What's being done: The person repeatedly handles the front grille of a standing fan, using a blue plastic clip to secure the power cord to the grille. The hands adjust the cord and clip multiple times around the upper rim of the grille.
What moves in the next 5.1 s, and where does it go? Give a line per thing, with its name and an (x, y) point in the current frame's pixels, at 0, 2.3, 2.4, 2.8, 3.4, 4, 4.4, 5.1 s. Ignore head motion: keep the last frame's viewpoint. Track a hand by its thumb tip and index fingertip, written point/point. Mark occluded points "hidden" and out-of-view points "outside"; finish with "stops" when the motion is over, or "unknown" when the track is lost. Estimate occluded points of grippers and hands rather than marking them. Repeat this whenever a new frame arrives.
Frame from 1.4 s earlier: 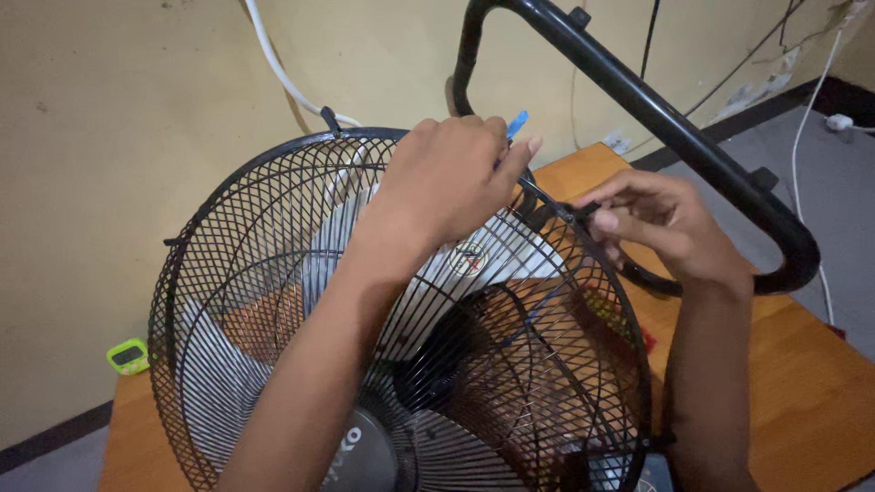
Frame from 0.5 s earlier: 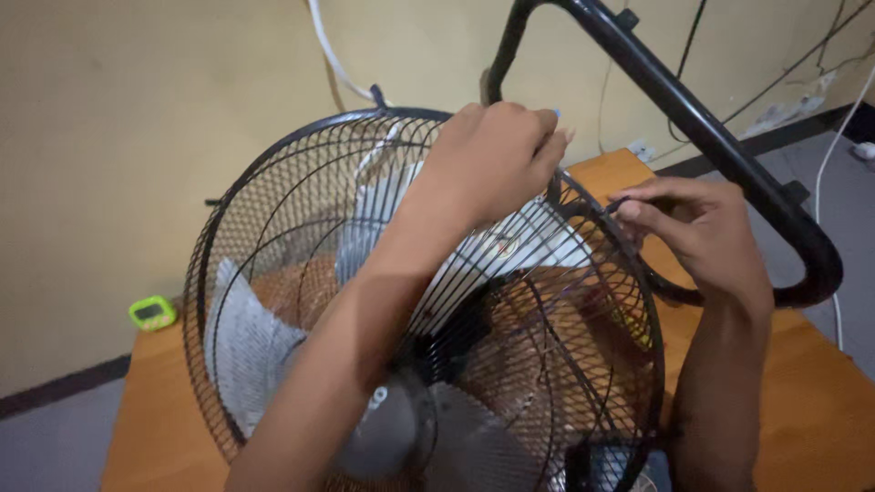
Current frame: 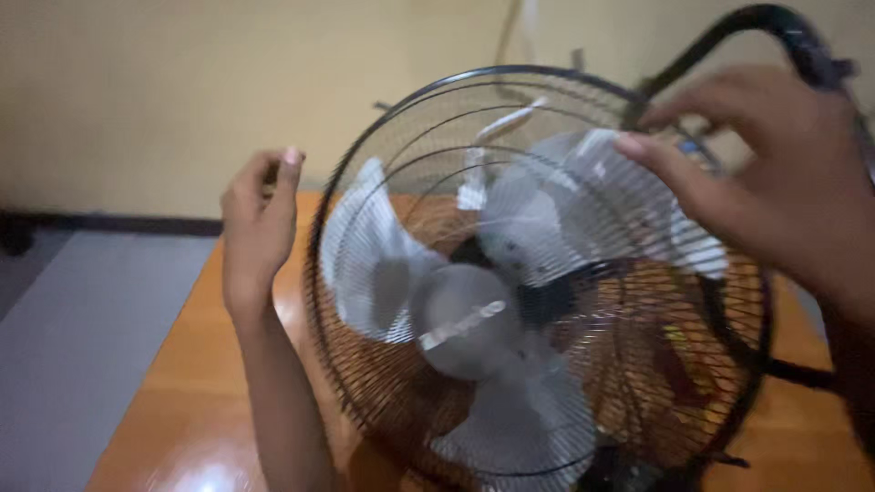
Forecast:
black wire front fan grille with Miyako badge: (485, 307) hidden (522, 312) (519, 326) (511, 327) (476, 319) (488, 311) (484, 304)
left hand: (305, 159)/(303, 169) (310, 372)/(316, 329) (298, 279)/(294, 278) (300, 224)/(297, 258) (297, 226)/(294, 266) (299, 229)/(294, 229) (501, 41)/(462, 68) (559, 34)/(533, 65)

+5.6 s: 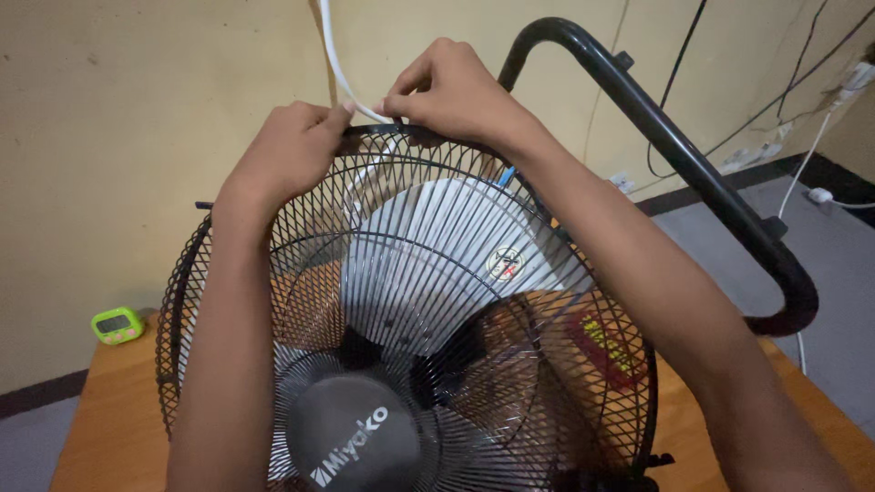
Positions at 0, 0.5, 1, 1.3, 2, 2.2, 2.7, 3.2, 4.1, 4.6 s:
black wire front fan grille with Miyako badge: (376, 390) (374, 394) (386, 398) (386, 404) (381, 408) (380, 409) (381, 406) (379, 409) (384, 395) (417, 377)
left hand: (350, 107)/(348, 133) (369, 102)/(348, 112) (369, 100)/(351, 116) (368, 98)/(350, 112) (370, 97)/(350, 116) (367, 96)/(347, 119) (363, 98)/(347, 122) (366, 99)/(350, 124) (364, 95)/(350, 115) (451, 88)/(422, 101)
right hand: (391, 105)/(394, 110) (385, 111)/(397, 123) (391, 112)/(402, 119) (391, 112)/(400, 116) (394, 113)/(404, 117) (392, 111)/(402, 113) (391, 115)/(400, 108) (384, 121)/(401, 110) (420, 132)/(437, 113) (580, 171)/(595, 191)

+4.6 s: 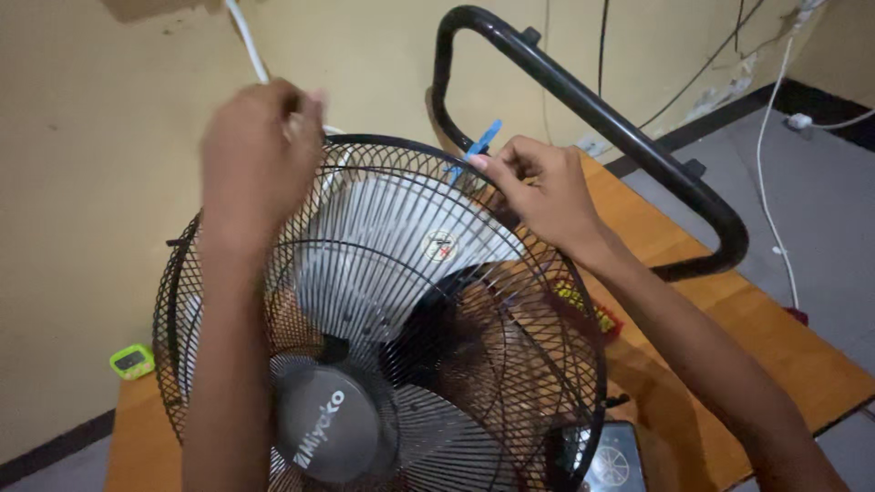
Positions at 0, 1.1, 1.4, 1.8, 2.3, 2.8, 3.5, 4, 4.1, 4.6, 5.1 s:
left hand: (328, 104)/(310, 119) (445, 123)/(421, 145) (438, 113)/(416, 133) (318, 67)/(291, 85) (309, 105)/(292, 128) (271, 96)/(261, 119) (251, 87)/(246, 114) (177, 156)/(173, 179) (156, 178)/(146, 206) (174, 202)/(140, 231) (153, 192)/(105, 209)
right hand: (473, 160)/(496, 177) (506, 147)/(527, 182) (535, 153)/(543, 180) (536, 148)/(547, 183) (517, 158)/(542, 186) (296, 112)/(328, 105) (292, 131)/(292, 122) (299, 123)/(312, 123) (298, 127)/(311, 125) (293, 124)/(318, 137) (290, 129)/(307, 133)

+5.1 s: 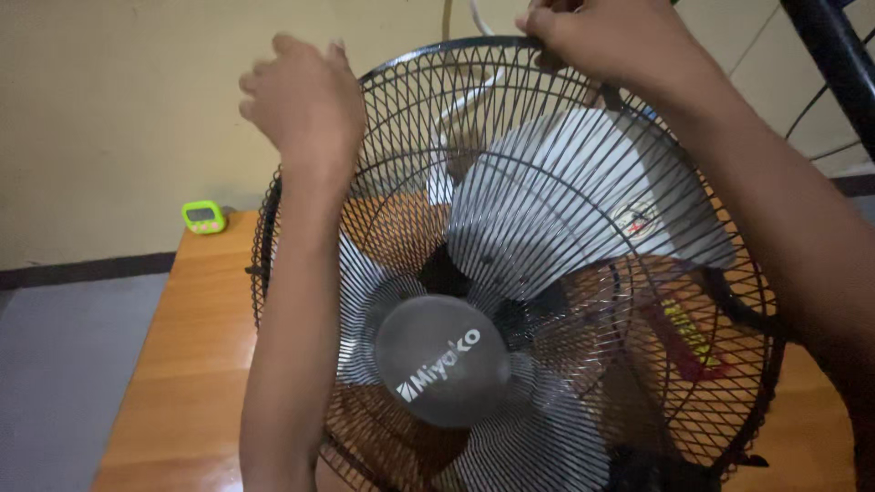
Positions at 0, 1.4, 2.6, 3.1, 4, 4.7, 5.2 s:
black wire front fan grille with Miyako badge: (462, 331) (461, 332) (533, 316) (542, 317) (514, 325) (495, 324) (475, 318)
left hand: (347, 47)/(294, 51) (522, 15)/(484, 51) (791, 63)/(729, 55) (731, 95)/(686, 95) outside/(520, 32) (582, 10)/(546, 17) (469, 54)/(439, 54)
right hand: (532, 17)/(537, 30) (536, 23)/(536, 16) (808, 129)/(808, 174) (812, 138)/(827, 183) (817, 139)/(831, 196) (820, 143)/(829, 205) (805, 138)/(839, 156)

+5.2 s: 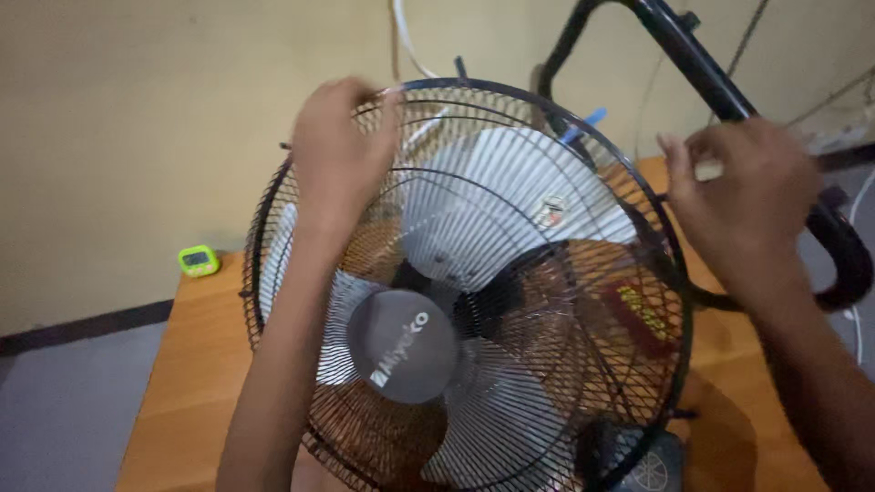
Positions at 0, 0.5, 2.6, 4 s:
left hand: (385, 103)/(363, 105) (213, 263)/(226, 275) (219, 285)/(232, 307) (207, 284)/(213, 297)
right hand: (662, 144)/(691, 155) (281, 175)/(283, 134) (264, 132)/(284, 124) (373, 77)/(383, 59)

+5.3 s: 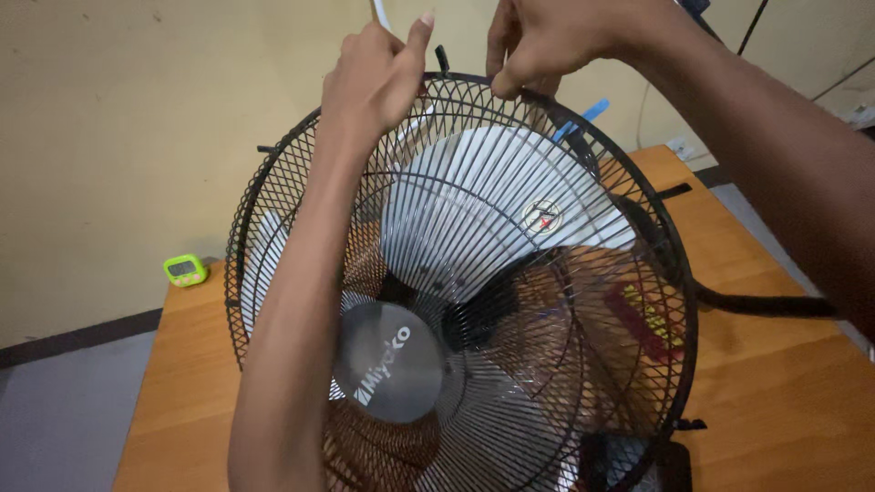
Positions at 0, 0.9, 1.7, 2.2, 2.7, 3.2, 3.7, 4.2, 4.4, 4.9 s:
black wire front fan grille with Miyako badge: (407, 335) (405, 336) (410, 309) (449, 296) (473, 298) (469, 295) (474, 289) (458, 300) stops
left hand: (424, 20)/(407, 90) (409, 38)/(389, 61) (398, 22)/(375, 55) (546, 7)/(517, 12) (707, 106)/(656, 135) (700, 112)/(647, 143) (681, 102)/(628, 112) (600, 81)/(575, 92) (595, 68)/(561, 92) (591, 63)/(558, 94)
right hand: (505, 93)/(504, 71) (433, 63)/(465, 53) (554, 105)/(543, 73) (670, 211)/(666, 161) (670, 227)/(652, 194) (656, 220)/(662, 208) (728, 151)/(700, 154) (707, 25)/(597, 77) (712, 16)/(593, 81) (715, 19)/(581, 102)

